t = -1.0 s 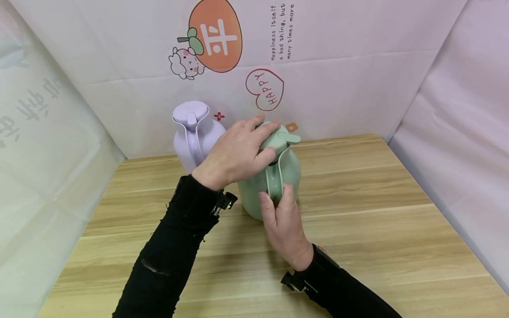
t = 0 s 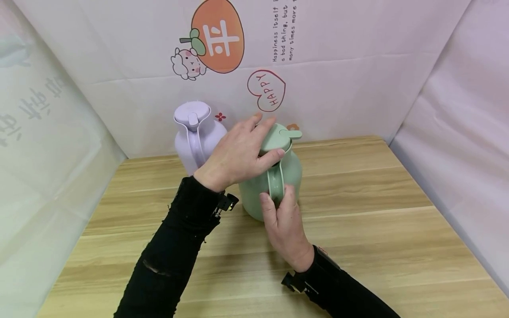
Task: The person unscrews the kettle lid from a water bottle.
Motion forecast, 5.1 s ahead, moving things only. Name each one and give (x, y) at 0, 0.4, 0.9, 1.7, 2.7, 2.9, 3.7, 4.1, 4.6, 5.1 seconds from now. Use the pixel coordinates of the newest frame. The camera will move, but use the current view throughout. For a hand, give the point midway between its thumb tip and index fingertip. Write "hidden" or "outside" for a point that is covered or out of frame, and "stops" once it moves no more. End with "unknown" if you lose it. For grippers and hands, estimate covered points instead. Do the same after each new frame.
green and white kettle lid: (275, 138) (275, 138) (275, 138) (275, 137) (274, 136) (274, 136) (274, 133) (274, 129) (271, 125) (265, 122)
left hand: (283, 135) (283, 136) (284, 135) (283, 134) (282, 133) (281, 133) (282, 129) (282, 126) (277, 117) (268, 115)

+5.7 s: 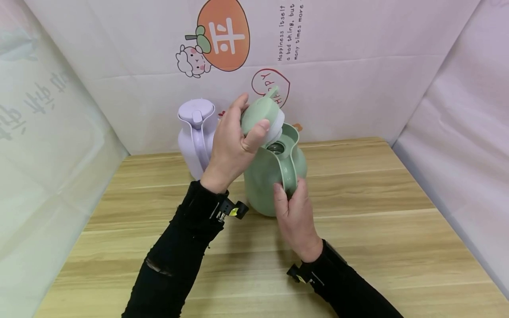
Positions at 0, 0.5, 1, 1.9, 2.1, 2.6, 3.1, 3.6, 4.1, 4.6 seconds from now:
green kettle: (276, 172) (280, 167) (291, 160) (303, 154) (305, 152) (309, 150) stops
green and white kettle lid: (263, 120) (257, 123) (256, 132) (260, 156) (261, 160) (264, 164) (265, 172) (267, 175) (267, 178) (269, 180)
left hand: (261, 106) (251, 110) (247, 118) (256, 145) (255, 150) (262, 161) (269, 173) stops
right hand: (285, 182) (295, 175) (308, 167) (322, 158) (325, 157) (330, 154) stops

